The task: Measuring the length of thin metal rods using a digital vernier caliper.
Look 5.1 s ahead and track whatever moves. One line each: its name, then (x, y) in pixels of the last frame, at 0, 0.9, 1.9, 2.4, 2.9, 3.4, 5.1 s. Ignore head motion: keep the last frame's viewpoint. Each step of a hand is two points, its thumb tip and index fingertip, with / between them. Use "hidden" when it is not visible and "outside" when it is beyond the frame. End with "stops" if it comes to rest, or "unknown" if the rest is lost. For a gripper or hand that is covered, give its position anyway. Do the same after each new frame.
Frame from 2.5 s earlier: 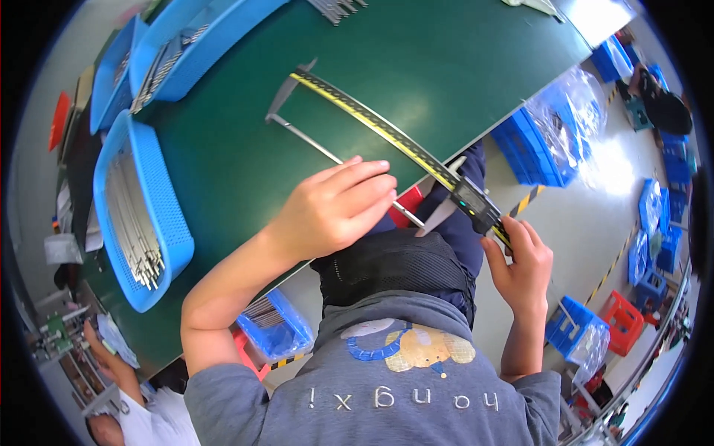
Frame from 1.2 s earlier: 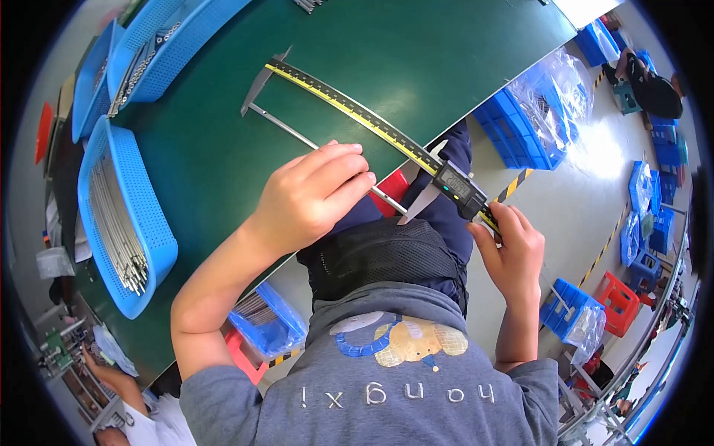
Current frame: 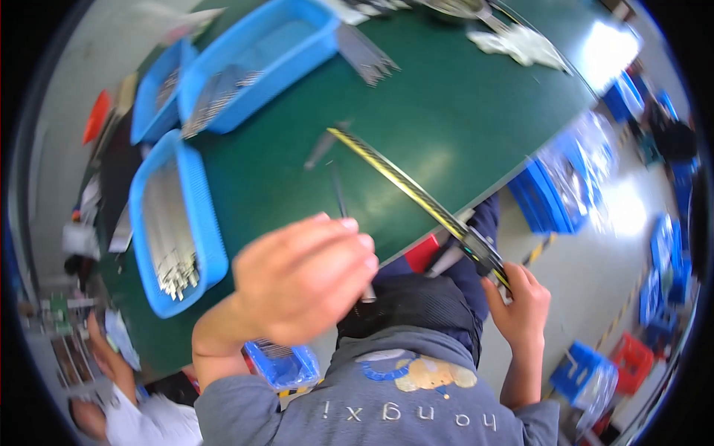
digital vernier caliper: (426, 203) (434, 186) (431, 193) (433, 196) (422, 198) (417, 202) (437, 192)
thin metal rod: hidden hidden (377, 214) (376, 212) (369, 213) (364, 215) (207, 83)
left hand: (351, 262)/(358, 258) (172, 189)/(166, 185) (402, 247)/(406, 240) (394, 244)/(408, 232) (382, 239)/(395, 228) (373, 236)/(392, 225) (205, 100)/(199, 93)
right hand: (483, 282)/(500, 269) (494, 268)/(510, 256) (491, 274)/(509, 262) (491, 277)/(508, 264) (485, 281)/(501, 267) (475, 281)/(496, 274) (492, 274)/(506, 262)

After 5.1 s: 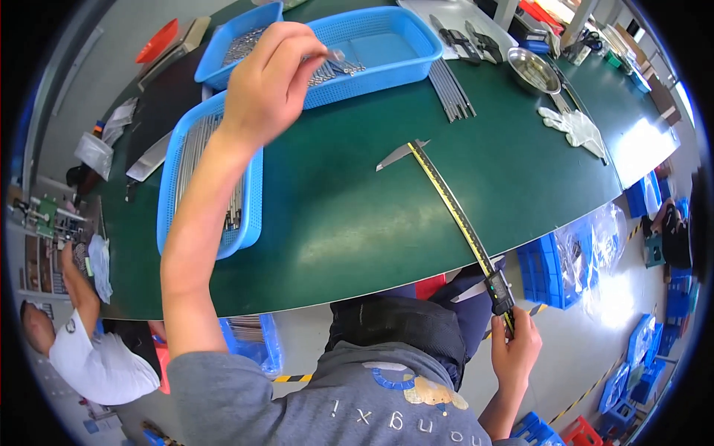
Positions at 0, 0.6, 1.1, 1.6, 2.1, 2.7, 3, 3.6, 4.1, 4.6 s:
digital vernier caliper: (470, 234) (467, 227) (470, 228) (464, 234) (463, 235) (464, 236) (456, 233) (451, 236) (451, 238) (460, 235)
thin metal rod: hidden hidden hidden (213, 81) (416, 245) (418, 234) (413, 229) (411, 230) (411, 231) (315, 109)
left hand: (319, 69)/(322, 60) (220, 133)/(215, 129) (237, 127)/(227, 128) (211, 72)/(213, 59) (425, 291)/(432, 292) (427, 274)/(441, 268) (419, 266)/(431, 260) (415, 263)/(433, 257) (417, 273)/(437, 263) (317, 97)/(338, 83)
right hand: (496, 320)/(510, 313) (499, 317)/(513, 309) (501, 316)/(513, 310) (494, 318)/(510, 309) (494, 321)/(510, 313) (492, 324)/(509, 314) (486, 322)/(504, 312) (477, 320)/(498, 322) (473, 323)/(496, 316) (488, 322)/(504, 314)

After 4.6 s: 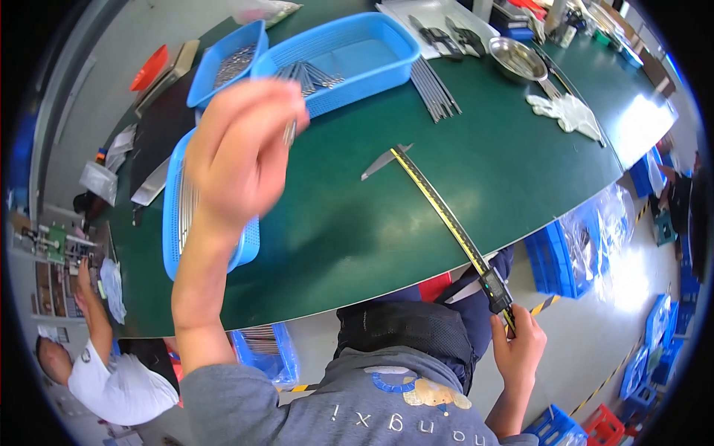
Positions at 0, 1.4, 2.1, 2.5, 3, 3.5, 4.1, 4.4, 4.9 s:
thin metal rod: hidden (200, 143) (409, 244) (411, 240) (410, 238) (410, 241) (407, 235) stops
left hand: (294, 116)/(307, 102) (190, 101)/(197, 97) (422, 289)/(441, 282) (427, 290)/(442, 279) (429, 288)/(433, 280) (426, 288)/(434, 281) (417, 272)/(433, 268) (418, 273)/(430, 266) (412, 273)/(438, 261)
right hand: (493, 320)/(510, 311) (500, 316)/(516, 308) (496, 320)/(515, 310) (496, 320)/(515, 311) (495, 321)/(514, 311) (495, 322)/(514, 313) (489, 325)/(506, 313) (485, 321)/(504, 318) (477, 324)/(500, 314)

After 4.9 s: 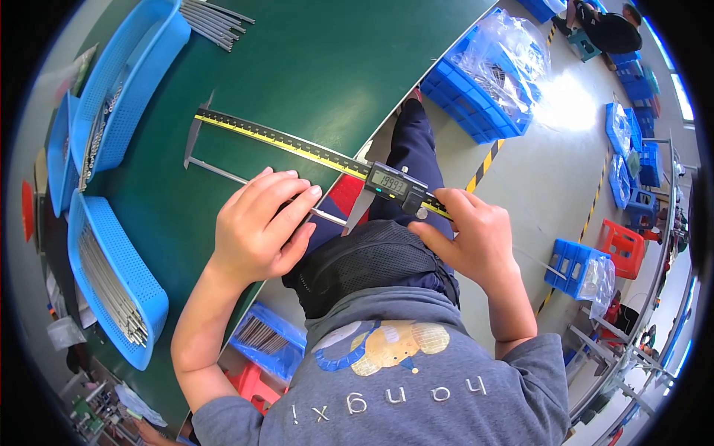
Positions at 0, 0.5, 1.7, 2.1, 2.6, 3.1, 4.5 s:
digital vernier caliper: (324, 155) (330, 150) (342, 132) (333, 146) (333, 148) (325, 117) hidden
thin metal rod: hidden hidden hidden hidden hidden (175, 198) (273, 168)
left hand: (304, 218)/(317, 191) (302, 210)/(313, 190) (77, 198)/(74, 193) (107, 218)/(104, 212) (103, 213)/(103, 214) (242, 223)/(237, 215) (336, 209)/(330, 199)
right hand: (415, 225)/(437, 201) (420, 219)/(447, 199) (442, 196)/(453, 178) (430, 207)/(445, 187) (423, 207)/(441, 188) (425, 174)/(436, 150) unknown

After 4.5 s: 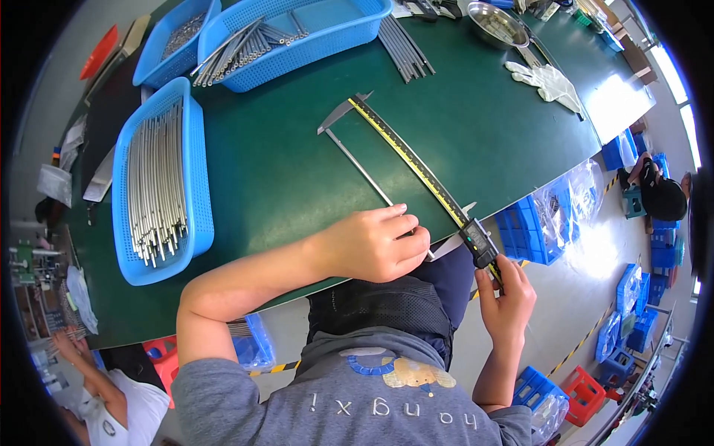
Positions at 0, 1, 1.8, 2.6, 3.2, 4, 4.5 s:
digital vernier caliper: hidden (426, 188) (426, 203) (439, 205) (438, 194) (431, 197) (435, 200)
thin metal rod: (382, 194) (377, 191) (379, 204) (386, 214) (205, 47) hidden hidden
left hand: (411, 255)/(413, 244) (397, 240)/(409, 232) (386, 234)/(411, 228) (403, 266)/(414, 264) (199, 45)/(198, 39) (243, 59)/(240, 37) (213, 67)/(219, 49)

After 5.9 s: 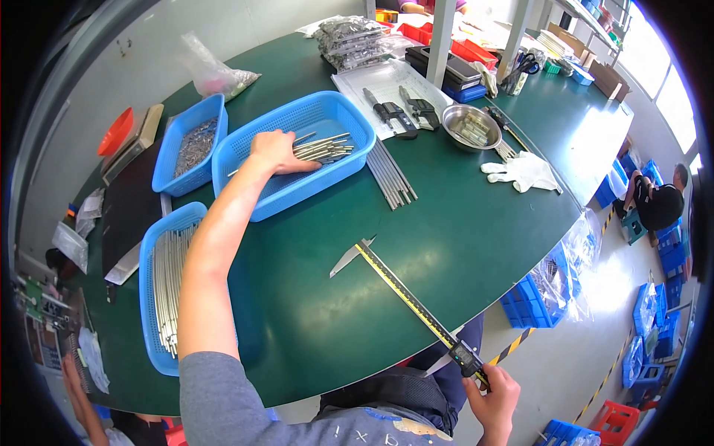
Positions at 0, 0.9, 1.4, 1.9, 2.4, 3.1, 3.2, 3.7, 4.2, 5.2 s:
digital vernier caliper: (424, 314) (426, 312) (427, 310) (428, 308) (430, 307) (425, 315) (422, 314) (412, 317) stops
bundle of metal rods: (296, 154) (288, 149) (291, 145) (249, 123) (254, 135) (281, 151) (296, 159) stops
small group of grey metal rods: (390, 174) (390, 174) (390, 174) (390, 174) (390, 174) (390, 174) (390, 174) (370, 163) stops
left hand: (312, 171)/(286, 151) (303, 160)/(292, 148) (297, 154)/(295, 143) (267, 103)/(260, 105) (273, 117)/(268, 114) (303, 127)/(289, 115) (319, 128)/(305, 117) (362, 191)/(345, 166) (345, 152)/(351, 128) (285, 190)/(282, 166)

